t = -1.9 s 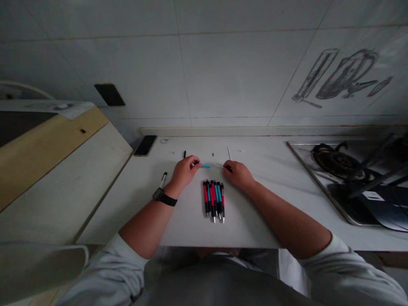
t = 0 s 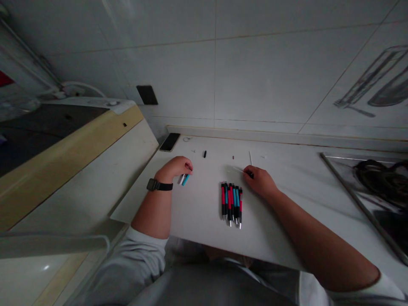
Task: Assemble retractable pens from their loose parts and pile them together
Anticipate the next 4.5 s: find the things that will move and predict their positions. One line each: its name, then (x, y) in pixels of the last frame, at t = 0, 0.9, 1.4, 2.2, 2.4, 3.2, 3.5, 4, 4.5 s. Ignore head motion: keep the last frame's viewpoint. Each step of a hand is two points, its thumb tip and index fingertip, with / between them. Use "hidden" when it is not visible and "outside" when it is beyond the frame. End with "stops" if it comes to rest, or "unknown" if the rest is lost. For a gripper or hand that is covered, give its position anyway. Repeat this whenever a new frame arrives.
black pen grip: (250, 173) (251, 172) (245, 175) (228, 171) (225, 171) (216, 167) stops
white ink refill: (238, 168) (238, 166) (240, 163) (242, 167) (246, 166) (258, 161) (253, 158) stops
small pen spring: hidden hidden hidden hidden (233, 171) (224, 165) stops
left hand: (191, 174)/(192, 172) (184, 173)/(184, 170) (183, 171)/(182, 169) (232, 176)/(233, 172) (230, 175)/(231, 171) (221, 167)/(221, 168) stops
right hand: (245, 175)/(243, 174) (244, 171)/(242, 171) (241, 169)/(241, 169) (238, 171)/(239, 171) (241, 169)/(242, 168) (259, 157)/(258, 151) (254, 158)/(255, 155) (252, 160)/(252, 158) (238, 164)/(236, 163)

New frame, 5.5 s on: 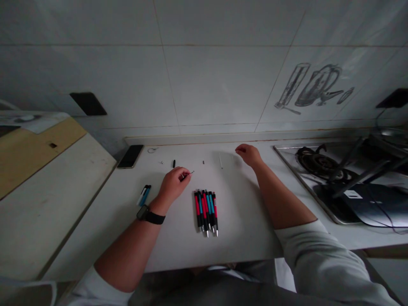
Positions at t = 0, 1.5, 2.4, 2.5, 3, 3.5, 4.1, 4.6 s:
small pen spring: (192, 173) (193, 175) (197, 173) (201, 168) (207, 162) stops
right hand: (237, 151)/(236, 151) (235, 157)/(234, 157) (198, 172)/(198, 173) (203, 167)/(202, 168) (209, 159)/(208, 160) (207, 164)/(203, 161) stops

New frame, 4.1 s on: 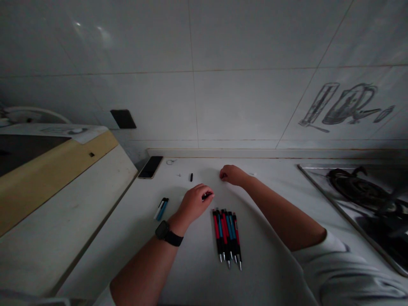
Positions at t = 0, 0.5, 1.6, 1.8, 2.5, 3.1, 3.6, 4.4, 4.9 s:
black pen grip: (206, 196) (206, 196) (205, 192) (209, 195) (217, 189) (215, 189) (216, 191) stops
left hand: (212, 196)/(213, 196) (212, 196)/(213, 196) (214, 194)/(213, 192) (215, 197)/(216, 192) (212, 187)/(208, 196) (210, 186)/(206, 196) (211, 188)/(208, 197) (181, 171)/(183, 172) (181, 175)/(183, 176)
right hand: (225, 179)/(221, 179) (225, 178)/(222, 176) (230, 182)/(228, 182) (216, 194)/(217, 199) (221, 186)/(224, 197) (218, 190)/(219, 195) (218, 192)/(218, 193) stops

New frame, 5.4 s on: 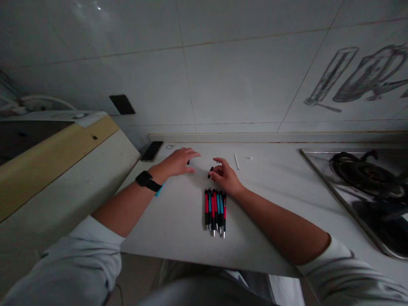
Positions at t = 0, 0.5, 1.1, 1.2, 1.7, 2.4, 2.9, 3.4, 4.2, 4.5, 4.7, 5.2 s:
black pen grip: (210, 172) (209, 173) (194, 159) stops
red pen barrel: (224, 209) (224, 209) (224, 209) (224, 209) (224, 209) (224, 209) (224, 209) (224, 209) (226, 208) (228, 206) (232, 203) (232, 208)
black pen grip: (224, 225) (224, 225) (224, 225) (224, 225) (224, 225) (224, 225) (224, 225) (224, 225) (225, 219) (229, 219) (234, 216) (237, 216)
left hand: (194, 169)/(200, 158) (206, 178)/(210, 168) (192, 166)/(194, 158) (191, 166)/(193, 158) (189, 164)/(192, 158) (190, 164)/(194, 158) (192, 165)/(197, 155) (211, 159)/(211, 157) (221, 192)/(223, 189) (222, 195)/(224, 190) (223, 198)/(225, 192) (223, 195)/(222, 188)
right hand: (210, 174)/(213, 161) (209, 174)/(211, 162) (211, 176)/(209, 165) (211, 176)/(209, 165) (211, 176)/(209, 166) (211, 177)/(208, 166) (210, 177)/(208, 167) (220, 174)/(218, 173) (227, 190)/(228, 189) (228, 191)/(228, 187) (231, 189)/(229, 184) (227, 197)/(230, 193)

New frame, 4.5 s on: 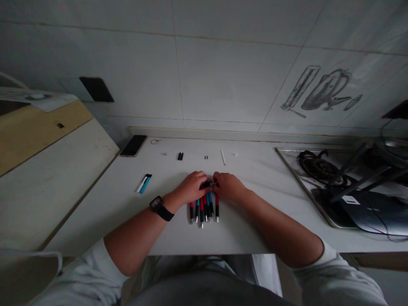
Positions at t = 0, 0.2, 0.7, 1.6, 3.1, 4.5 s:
red pen barrel: (217, 199) (220, 196) (221, 200) (203, 168) stops
black pen grip: (217, 211) (222, 207) (225, 207) (217, 169) stops
left hand: (210, 189)/(212, 185) (211, 191)/(213, 186) (211, 189)/(210, 183) (196, 168)/(197, 168) stops
right hand: (215, 185)/(215, 182) (218, 183)/(216, 179) (215, 190)/(218, 187) (214, 171)/(212, 169) (214, 171)/(215, 170) (213, 172)/(211, 172)

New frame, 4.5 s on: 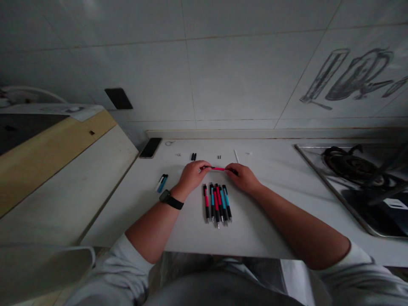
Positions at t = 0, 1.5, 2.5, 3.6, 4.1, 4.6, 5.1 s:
red pen barrel: (215, 168) (185, 161) (172, 185) hidden (167, 184) stops
black pen grip: (232, 171) (234, 173) (235, 172) (234, 172) (220, 172) (213, 172) (208, 170)
white ink refill: hidden (223, 172) (225, 171) (221, 166) (227, 162) (232, 165) (244, 153)
left hand: (211, 169)/(212, 168) (181, 156)/(179, 154) (175, 178)/(175, 175) (197, 168)/(195, 167) (225, 177)/(222, 170) (219, 174)/(220, 173) (214, 171)/(214, 171)
right hand: (227, 172)/(225, 172) (231, 173)/(230, 174) (231, 173)/(230, 173) (228, 170)/(227, 172) (224, 169)/(226, 170) (227, 166)/(229, 167) (241, 154)/(243, 155)

